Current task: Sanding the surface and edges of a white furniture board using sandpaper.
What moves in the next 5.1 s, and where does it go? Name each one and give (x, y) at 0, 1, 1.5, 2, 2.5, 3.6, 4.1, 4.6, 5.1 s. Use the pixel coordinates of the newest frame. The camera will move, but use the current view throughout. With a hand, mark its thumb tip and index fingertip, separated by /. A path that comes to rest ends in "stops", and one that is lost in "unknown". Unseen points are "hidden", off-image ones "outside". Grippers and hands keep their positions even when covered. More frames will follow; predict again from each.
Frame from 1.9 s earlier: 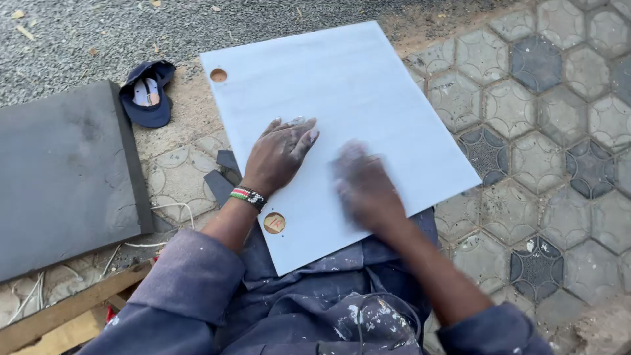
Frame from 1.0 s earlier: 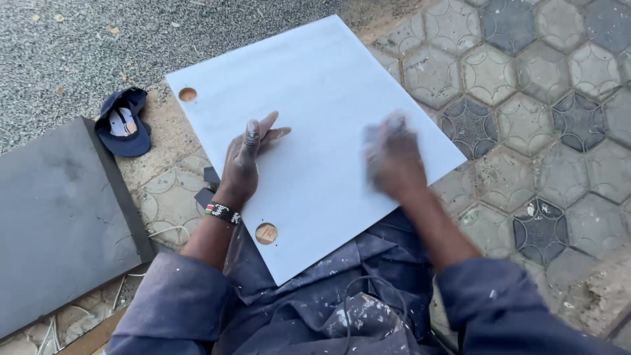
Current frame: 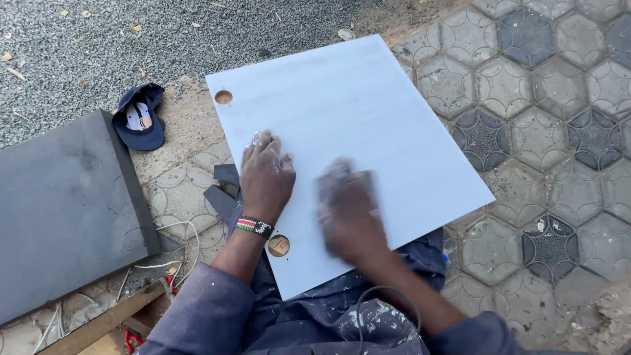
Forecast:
white furniture board: (341, 158) (343, 167) (347, 169) (351, 157) (342, 174) (315, 182) (333, 192) (304, 189) (306, 202)
gray sandpaper pad: (345, 202) (378, 161) (457, 153) (297, 243) (259, 256) (315, 144) (229, 160) (362, 153) (372, 154)
left hand: (289, 155)/(275, 138) (239, 129)/(264, 108) (251, 132)/(269, 109) (347, 198)/(321, 171) (308, 246)/(277, 203) (327, 131)/(318, 112) (263, 142)/(243, 126) (367, 143)/(357, 117) (375, 129)/(364, 102)
right hand: (319, 211)/(324, 178) (369, 165)/(368, 144) (410, 150)/(419, 132) (338, 211)/(343, 154) (420, 146)/(439, 154) (439, 156)/(431, 152) (453, 162)/(447, 157) (427, 165)/(422, 156) (433, 186)/(428, 171)

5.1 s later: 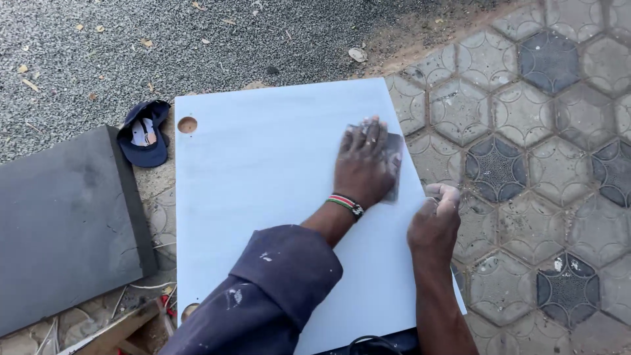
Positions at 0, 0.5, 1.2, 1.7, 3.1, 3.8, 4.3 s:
white furniture board: (304, 212) (311, 215) (326, 209) (352, 213) (357, 217) (365, 207) (373, 211)
gray sandpaper pad: (373, 166) (310, 133) (332, 133) (441, 141) (288, 147) (406, 144) (284, 130)
left hand: (377, 140)/(367, 113) (330, 125)/(310, 98) (219, 113)/(219, 117) (238, 108)/(260, 133) (208, 86)/(249, 104) (212, 79)/(256, 101) (199, 99)/(260, 109)
right hand: (434, 201)/(430, 185) (443, 216)/(440, 201) (310, 137)/(322, 119) (410, 133)/(425, 117) (272, 141)/(286, 118) (384, 133)/(403, 110) (253, 137)/(255, 106)

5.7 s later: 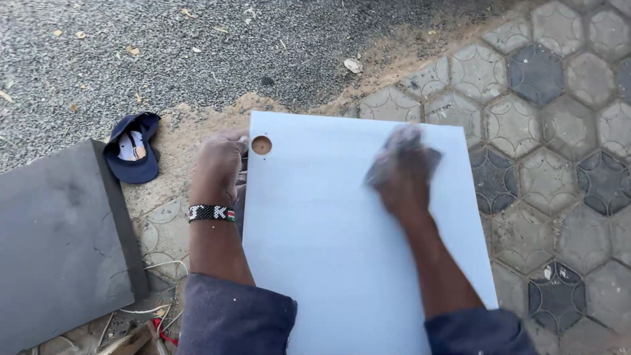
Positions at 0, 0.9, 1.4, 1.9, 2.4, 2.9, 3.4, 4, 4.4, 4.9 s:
white furniture board: (363, 237) (375, 231) (370, 238) (363, 241) (370, 239) (381, 233) (377, 226) (396, 224) (360, 225) (371, 225)
gray sandpaper pad: (402, 170) (283, 187) (421, 155) (320, 194) (300, 200) (292, 161) (291, 152) (343, 266) (439, 263) (417, 260)
left hand: (237, 133)/(250, 129) (196, 114)/(256, 141) (234, 107)/(254, 118) (258, 140)/(263, 152) (288, 264)/(257, 226) (260, 270)/(256, 235) (222, 250)/(229, 214) (261, 206)/(279, 188) (323, 281)/(296, 233) (317, 289)/(298, 243)
right hand: (379, 161)/(396, 135) (251, 195)/(249, 160) (390, 144)/(404, 129) (321, 189)/(328, 166) (273, 203)/(276, 163) (261, 176)/(263, 142) (257, 159)/(264, 128) (330, 269)/(333, 231) (406, 256)/(423, 222) (386, 255)/(402, 220)

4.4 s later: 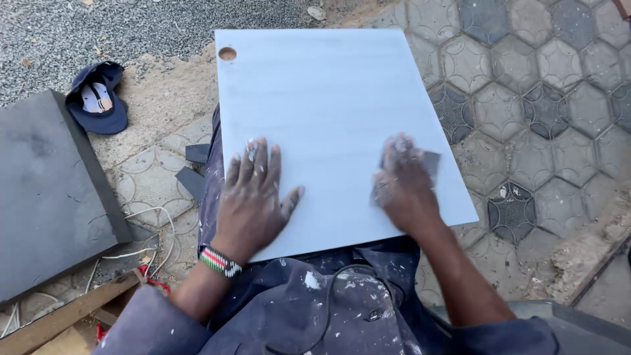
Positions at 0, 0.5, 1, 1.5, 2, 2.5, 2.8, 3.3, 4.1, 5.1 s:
white furniture board: (330, 136) (341, 136) (377, 138) (341, 126) (334, 131) (333, 147) (337, 147) (342, 152) (358, 152) (352, 143)
gray sandpaper pad: (406, 177) (387, 177) (424, 185) (417, 185) (333, 202) (310, 174) (344, 134) (306, 156) (377, 98) (403, 64)
left hand: (299, 189)/(271, 150) (293, 194)/(274, 163) (283, 138)/(284, 135) (325, 157)/(276, 128) (293, 87)/(270, 94) (264, 66)/(228, 65) (262, 71)/(223, 74) (227, 51)/(231, 76) (227, 68)/(225, 54) (226, 86)/(235, 104)
right hand: (377, 174)/(391, 144) (357, 174)/(371, 143) (392, 185)/(398, 156) (384, 177)/(399, 148) (304, 196)/(316, 162) (294, 160)/(302, 134) (324, 127)/(336, 99) (276, 147)/(290, 111) (358, 95)/(366, 78) (379, 45)/(390, 35)

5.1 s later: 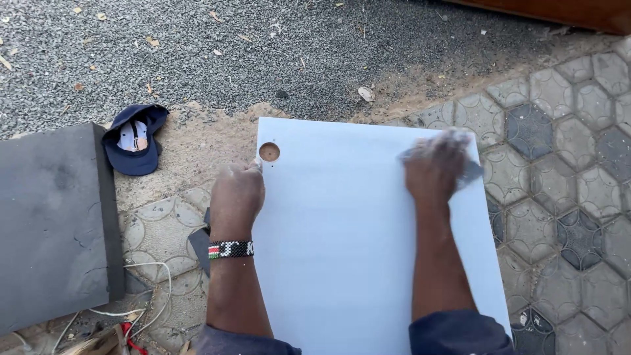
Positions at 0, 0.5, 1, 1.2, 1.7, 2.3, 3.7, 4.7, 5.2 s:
gray sandpaper pad: (441, 166) (297, 175) (276, 189) (274, 219) (264, 220) (275, 213) (283, 215) (322, 166) (341, 174)
left hand: (257, 164)/(262, 180) (321, 179)/(272, 150) (309, 196)/(255, 177) (288, 216)/(266, 200) (257, 195)/(265, 204) (269, 201)/(267, 202) (272, 190)/(273, 181) (276, 138)/(278, 118) (273, 184)/(270, 169)
right hand: (419, 142)/(432, 135) (332, 125)/(341, 107) (329, 120)/(334, 126) (332, 120)/(336, 126) (333, 118)/(338, 122) (329, 120)/(336, 129) (332, 125)/(343, 129) (321, 169)/(332, 146) (314, 167)/(323, 140)

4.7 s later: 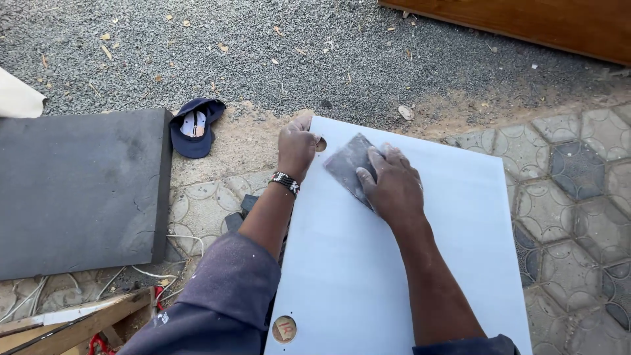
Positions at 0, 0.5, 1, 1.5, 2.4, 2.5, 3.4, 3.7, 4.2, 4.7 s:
white furniture board: (399, 245) (406, 252) (410, 259) (400, 262) (389, 266) (395, 266) (414, 263) (414, 269) (413, 267) (418, 269)
gray sandpaper pad: (359, 170) (377, 178) (404, 178) (369, 182) (450, 200) (461, 200) (438, 160) (337, 164) (402, 182) (406, 179)
left hand: (320, 139)/(324, 121) (314, 178)/(311, 166) (323, 237)/(305, 244) (342, 120)/(326, 110) (334, 146)/(337, 137) (338, 148)/(340, 139) (306, 122)/(312, 134) (306, 124)/(305, 135) (319, 144)/(323, 144) (313, 127)/(306, 141)
right hand: (358, 172)/(370, 152) (352, 168)/(363, 146) (392, 159)/(414, 144) (365, 181)/(369, 167) (427, 180)/(452, 168) (436, 178)/(458, 170) (412, 142)/(435, 128) (309, 153)/(332, 125) (420, 172)/(433, 165) (368, 185)/(368, 168)

